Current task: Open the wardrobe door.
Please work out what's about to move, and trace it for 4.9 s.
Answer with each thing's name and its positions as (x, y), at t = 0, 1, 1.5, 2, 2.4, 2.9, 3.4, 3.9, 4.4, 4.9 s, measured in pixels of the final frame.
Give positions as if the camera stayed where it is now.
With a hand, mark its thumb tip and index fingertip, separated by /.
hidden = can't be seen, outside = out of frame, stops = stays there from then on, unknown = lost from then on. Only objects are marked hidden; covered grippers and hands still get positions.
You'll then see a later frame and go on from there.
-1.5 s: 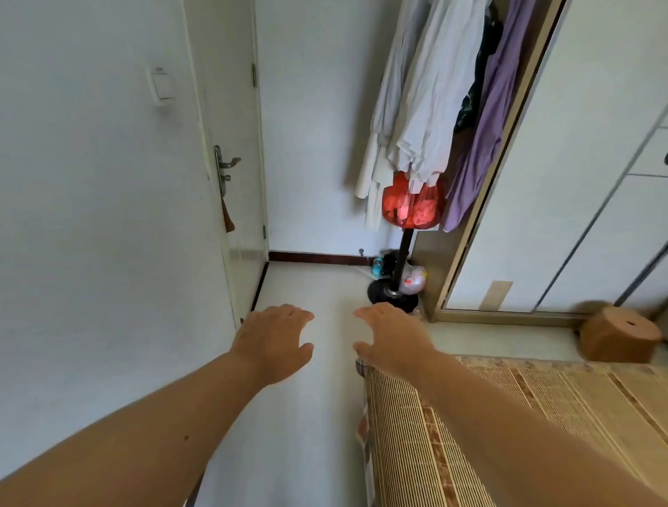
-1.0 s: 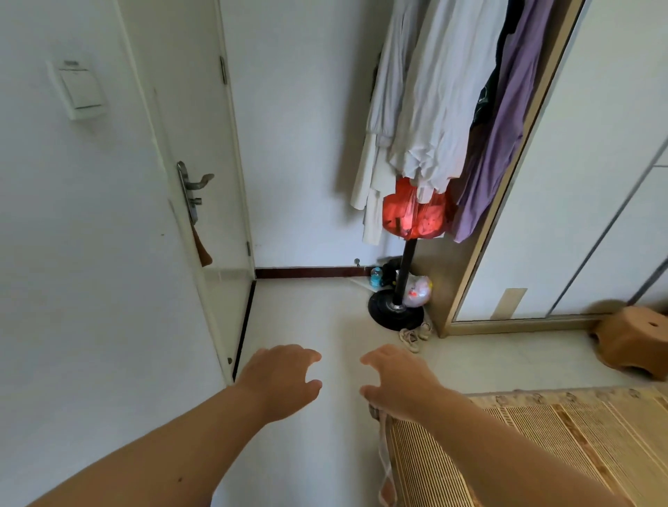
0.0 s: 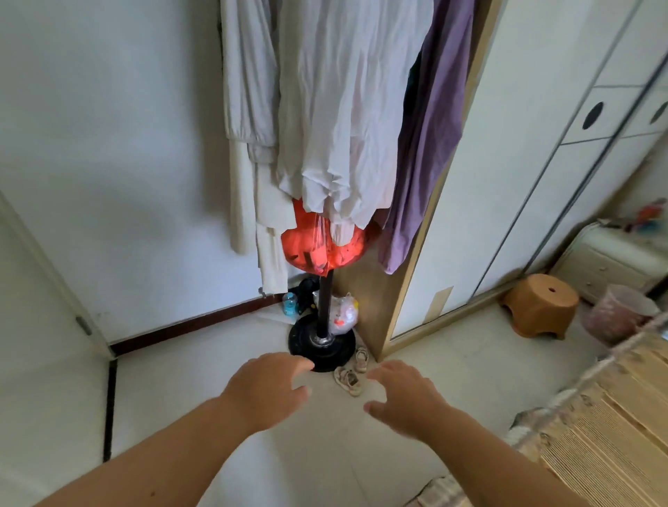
white sliding wardrobe door: (511, 146) (511, 146) (511, 146) (511, 146) (511, 146) (511, 146) (511, 146) outside outside outside
left hand: (310, 381)/(314, 353) (431, 268)/(442, 259) (518, 237)/(522, 232) (546, 207)/(549, 202) (549, 175)/(552, 169) (570, 122)/(569, 109) (551, 69)/(541, 51) (500, 52)/(489, 28) (496, 47)/(490, 37) (520, 50)/(512, 45)
right hand: (362, 402)/(363, 367) (446, 287)/(458, 280) (537, 259)/(542, 252) (555, 218)/(559, 211) (552, 182)/(555, 174) (566, 123)/(563, 109) (550, 69)/(555, 46) (509, 32)/outside (502, 29)/outside (523, 35)/(519, 3)

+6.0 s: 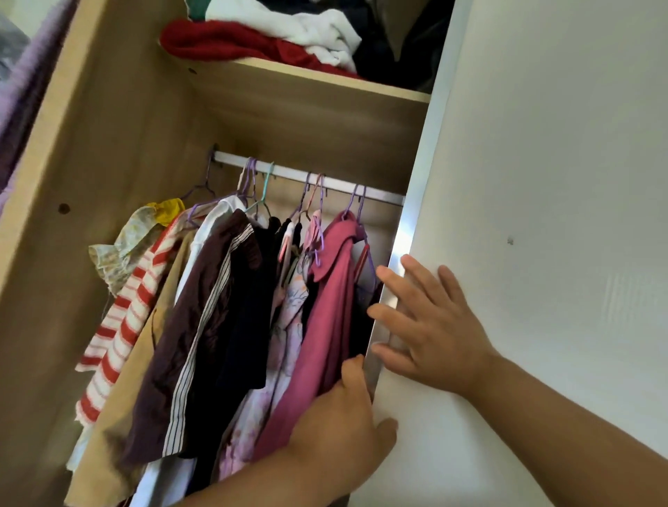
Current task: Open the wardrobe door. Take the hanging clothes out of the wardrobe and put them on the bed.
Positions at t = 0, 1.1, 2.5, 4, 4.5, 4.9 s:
white sliding wardrobe door: (553, 261) outside hidden outside stops
black T-shirt on a purple hanger: (240, 340) (240, 340) (240, 340) (280, 293) (280, 280) (279, 286)
left hand: (397, 409)/(370, 350) (457, 439)/(456, 372) (140, 232)/(160, 198) (126, 159)/(134, 151) (125, 162)/(129, 159) (125, 161)/(126, 160)
right hand: (377, 342)/(379, 311) (458, 366)/(471, 342) (203, 249)/(217, 216) (284, 211)/(289, 212) (288, 180)/(295, 181) (290, 192)/(295, 200)

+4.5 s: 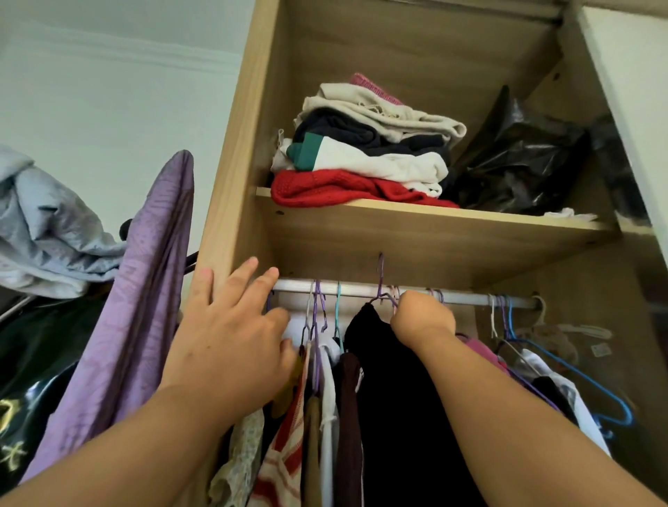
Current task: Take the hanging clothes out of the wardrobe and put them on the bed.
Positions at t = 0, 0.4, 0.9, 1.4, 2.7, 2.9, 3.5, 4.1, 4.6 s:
black T-shirt on a purple hanger: (407, 429) (429, 444) outside hidden hidden hidden hidden hidden hidden
left hand: (281, 349)/(268, 339) (277, 347)/(263, 341) (383, 403)/(384, 368) outside unknown
right hand: (405, 311)/(403, 308) (441, 334)/(443, 339) outside unknown

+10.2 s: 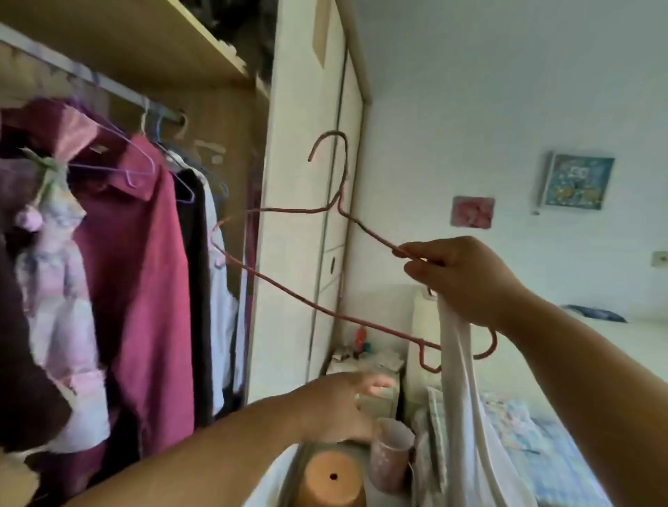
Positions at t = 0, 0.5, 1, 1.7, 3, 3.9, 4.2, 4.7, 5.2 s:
white tank top on a pink hanger: (475, 439) outside outside outside outside outside outside hidden hidden
left hand: (389, 430)/(401, 380) outside outside (463, 481)/(465, 488) (548, 457)/(569, 456) outside outside outside unknown
right hand: (405, 262)/(388, 252) outside/(636, 369) outside outside outside outside outside unknown

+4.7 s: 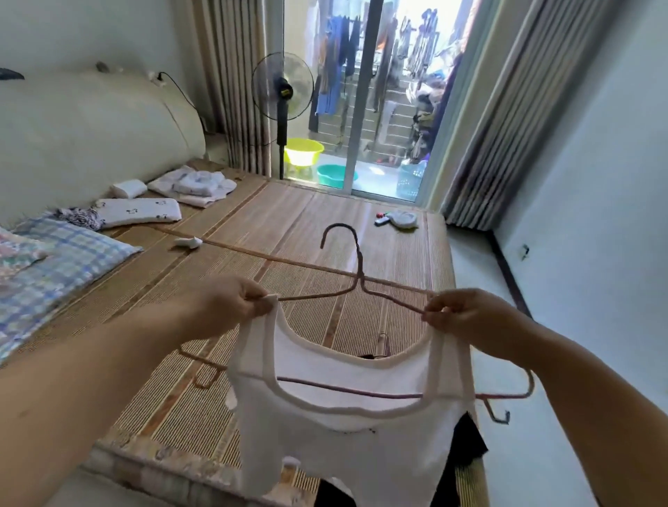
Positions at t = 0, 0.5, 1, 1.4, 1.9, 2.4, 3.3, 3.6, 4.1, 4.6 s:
white tank top on a pink hanger: (350, 434) (434, 454) (417, 398) (398, 396) (381, 364) hidden hidden hidden hidden hidden
left hand: (279, 298)/(274, 314) (368, 348)/(370, 358) (368, 342)/(371, 349) (372, 359)/(364, 347) (347, 344)/(334, 324) outside unknown
right hand: (418, 316)/(415, 320) (484, 366)/(483, 371) (446, 357)/(446, 361) (427, 370)/(426, 362) (344, 341)/(328, 325) outside unknown

